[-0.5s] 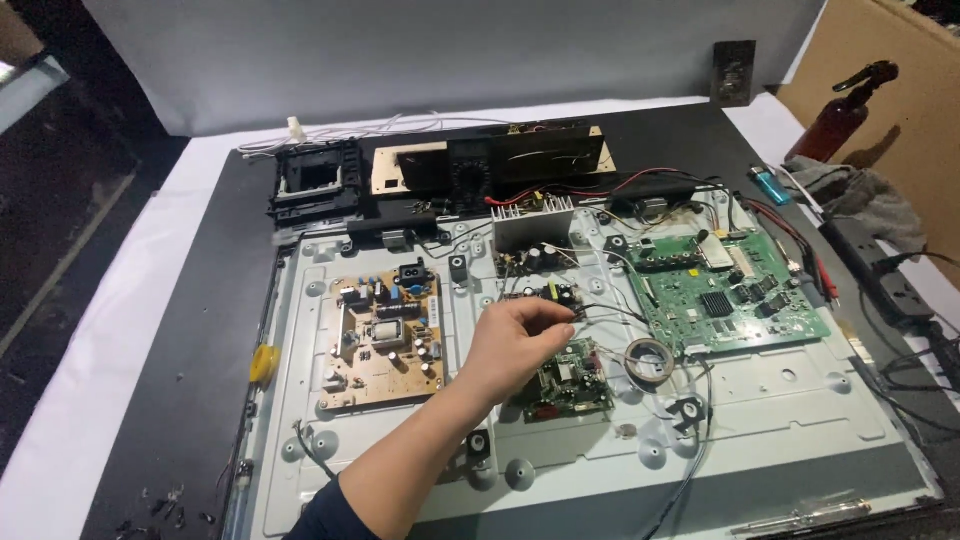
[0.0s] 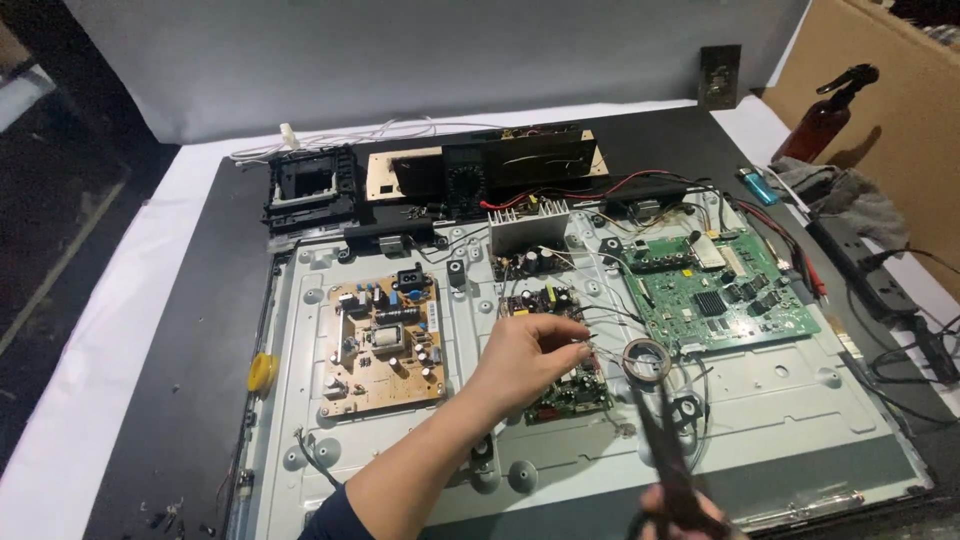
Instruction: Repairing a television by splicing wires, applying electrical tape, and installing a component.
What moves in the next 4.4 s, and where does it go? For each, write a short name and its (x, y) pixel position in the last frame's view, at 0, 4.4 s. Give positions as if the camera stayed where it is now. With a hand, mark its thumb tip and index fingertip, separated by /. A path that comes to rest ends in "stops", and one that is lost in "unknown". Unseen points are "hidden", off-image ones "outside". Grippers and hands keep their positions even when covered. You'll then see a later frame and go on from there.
left hand: (581, 352)/(586, 337) (565, 357)/(568, 363)

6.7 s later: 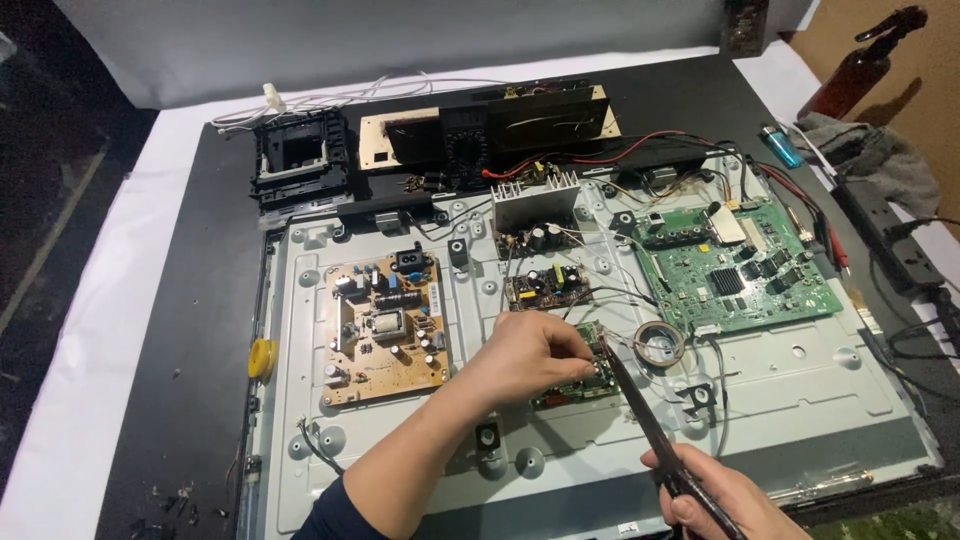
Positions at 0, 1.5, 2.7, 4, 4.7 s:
large black scissors: (667, 457) (665, 471) (655, 452) (677, 458) (679, 428)
thin black wire: (595, 357) (596, 350) (596, 347) (582, 317) (588, 315)
left hand: (585, 371)/(586, 365) (585, 357)/(579, 365) (585, 354)/(585, 352) (571, 331)/(567, 334) (575, 331)/(576, 321)
right hand: (674, 493)/(644, 459) (685, 505)/(637, 475) (672, 482)/(635, 458) (692, 488)/(648, 454) (683, 457)/(652, 422)

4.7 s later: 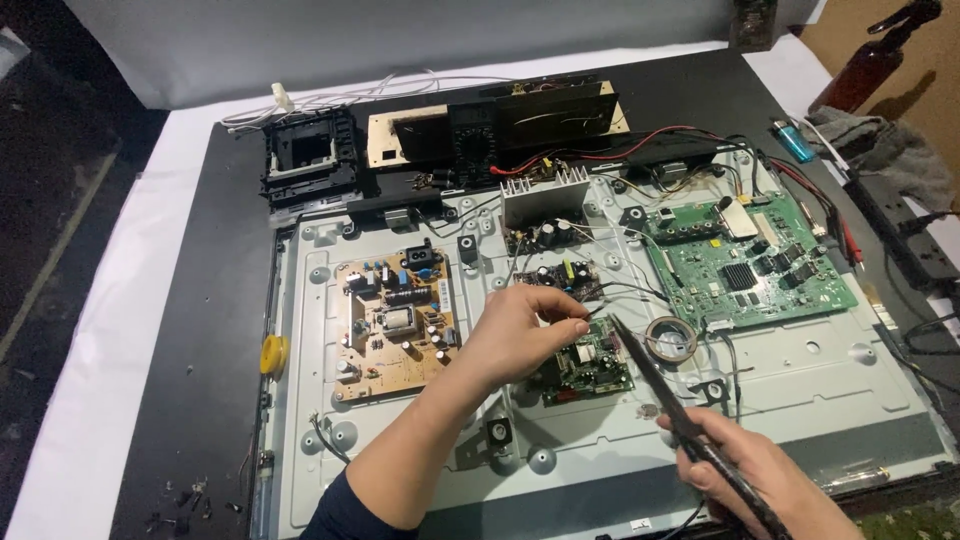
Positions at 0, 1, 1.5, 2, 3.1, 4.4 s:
large black scissors: (686, 428) (638, 309) (640, 313) (694, 347) (672, 457) (681, 469)
thin black wire: (593, 314) (553, 272) (564, 280) (591, 300) (608, 346) (608, 349)
left hand: (579, 329)/(581, 320) (543, 284)/(549, 287) (557, 292)/(558, 292) (580, 313)/(579, 315) (603, 353)/(601, 351) (594, 361)/(595, 358)
right hand: (690, 457)/(658, 422) (658, 342)/(682, 286) (667, 342)/(686, 293) (714, 394)/(724, 337) (723, 477)/(661, 471) (724, 493)/(664, 471)

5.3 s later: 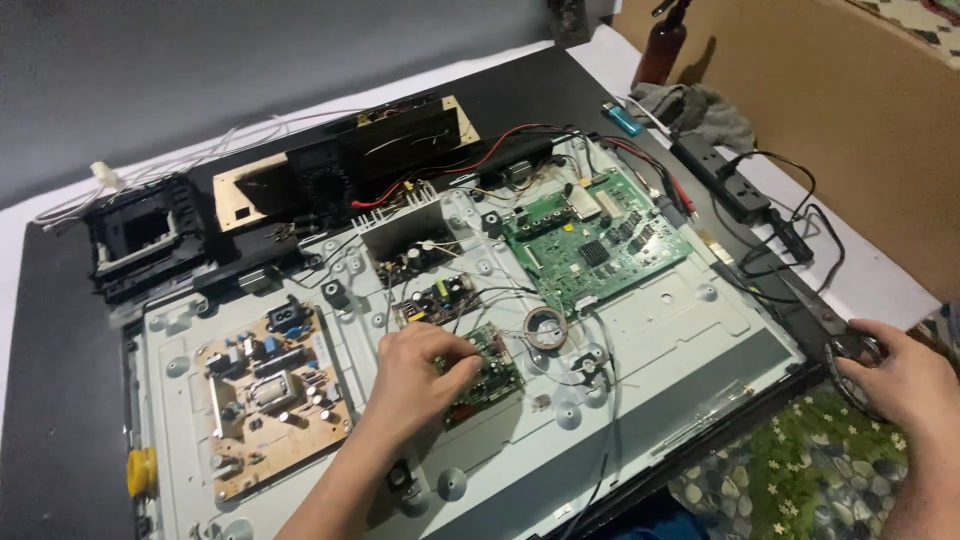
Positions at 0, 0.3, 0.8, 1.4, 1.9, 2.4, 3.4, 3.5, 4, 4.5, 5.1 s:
large black scissors: (843, 341) (910, 370) (832, 321) (717, 298) stops
thin black wire: (483, 351) (487, 350) (484, 347) (473, 341) (471, 336) (472, 344) (477, 359) (478, 358) (484, 369) (487, 361) (470, 363)
gray cable with thin white leads: (615, 382) (615, 382) (615, 382) (615, 382) (614, 408) (604, 405) (601, 418) (601, 418) (602, 427) (601, 420) (601, 405)
left hand: (476, 364)/(472, 365) (482, 365)/(478, 356) (479, 358)/(477, 354) (467, 352)/(467, 343) (463, 347)/(464, 340) (463, 356)/(471, 350) (466, 364)/(470, 366) (465, 364)/(471, 367) (475, 382)/(480, 371) (469, 374)/(484, 372) (460, 367)/(454, 387)
right hand: (847, 371)/(860, 333) (918, 418)/(928, 365) (841, 345)/(845, 300) (705, 370)/(702, 355) (598, 378)/(597, 366) (513, 336)/(504, 335) (490, 354)/(490, 352) (490, 353)/(490, 352) (489, 367)/(494, 361) (486, 362)/(506, 358) (661, 341)/(661, 326)

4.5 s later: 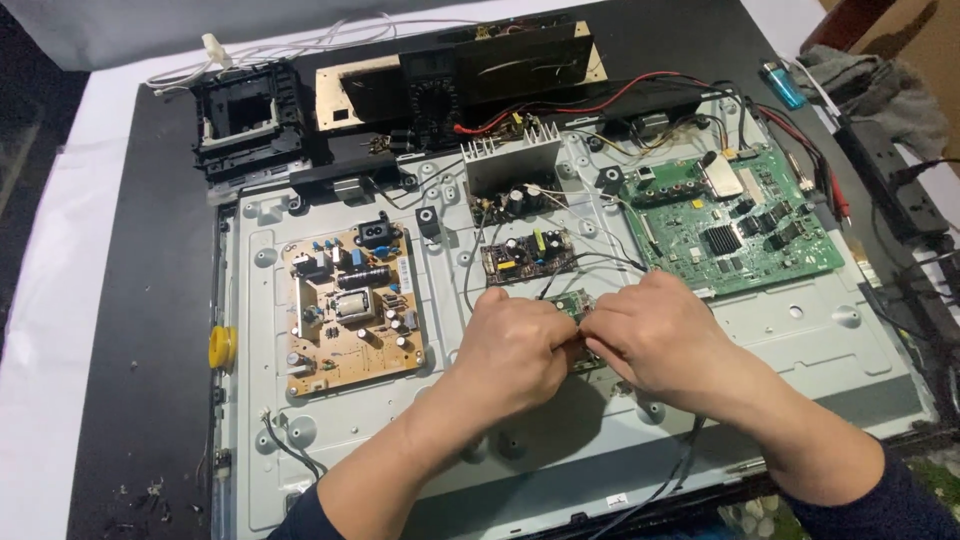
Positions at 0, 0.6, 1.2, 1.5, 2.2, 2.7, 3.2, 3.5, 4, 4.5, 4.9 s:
roll of black electrical tape: (647, 311) (647, 311) (647, 312) (659, 323) (605, 278) (576, 285) (570, 296) (572, 299) (572, 296) (584, 306) (586, 322)
thin black wire: (578, 332) (561, 329) (562, 332) (565, 335) (582, 346) (581, 334) (581, 346) (578, 347) (576, 350) (573, 349) (568, 365)
left hand: (556, 340)/(572, 342) (549, 330)/(539, 349) (550, 335)/(540, 351) (551, 340)/(547, 351) (576, 354)/(573, 351) (569, 343)/(570, 336) (575, 355)/(566, 358) (567, 354)/(563, 357) (562, 356)/(563, 358) (562, 356)/(562, 354) (556, 373)/(556, 370)
right hand: (577, 333)/(598, 333) (780, 359)/(785, 343) (667, 341)/(655, 322) (680, 347)/(675, 339) (618, 298)/(615, 296) (585, 305)/(598, 288) (580, 289)/(589, 286) (584, 275)/(592, 274) (587, 262)/(593, 259) (612, 242)/(601, 231) (626, 289)/(587, 272)

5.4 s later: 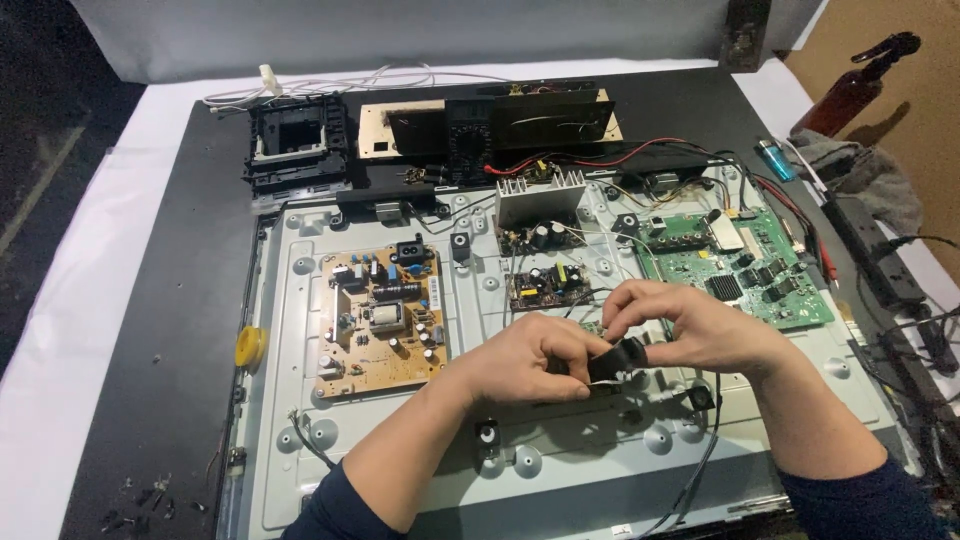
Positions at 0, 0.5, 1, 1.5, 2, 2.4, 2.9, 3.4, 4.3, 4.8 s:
roll of black electrical tape: (619, 360) (644, 358) (643, 333) (629, 312) (629, 333) (653, 406) (605, 396) (608, 397) (612, 390) (607, 385)
thin black wire: (591, 384) (593, 347) (602, 392) (607, 392) (607, 393) (596, 347) (594, 361) (597, 363) stops
gray cable with thin white leads: (714, 436) (712, 441) (701, 483) (701, 473) (705, 466) (700, 475) (693, 479) (693, 477) (691, 482) (688, 486)
left hand: (583, 393)/(577, 390) (582, 354)/(579, 360) (588, 397)/(584, 399) (600, 397)/(595, 393) (598, 399)/(595, 395) (584, 352)/(581, 350) (586, 364)/(586, 359) (587, 367)/(587, 365) (592, 375)/(594, 357) (590, 366)/(597, 353)
right hand: (625, 363)/(605, 343) (661, 392)/(661, 362) (647, 370)/(653, 348) (625, 348)/(656, 325) (630, 334)/(636, 325) (661, 412)/(659, 407) (607, 385)/(601, 375) (610, 381)/(606, 368) (612, 374)/(609, 364) (613, 370)/(612, 358)

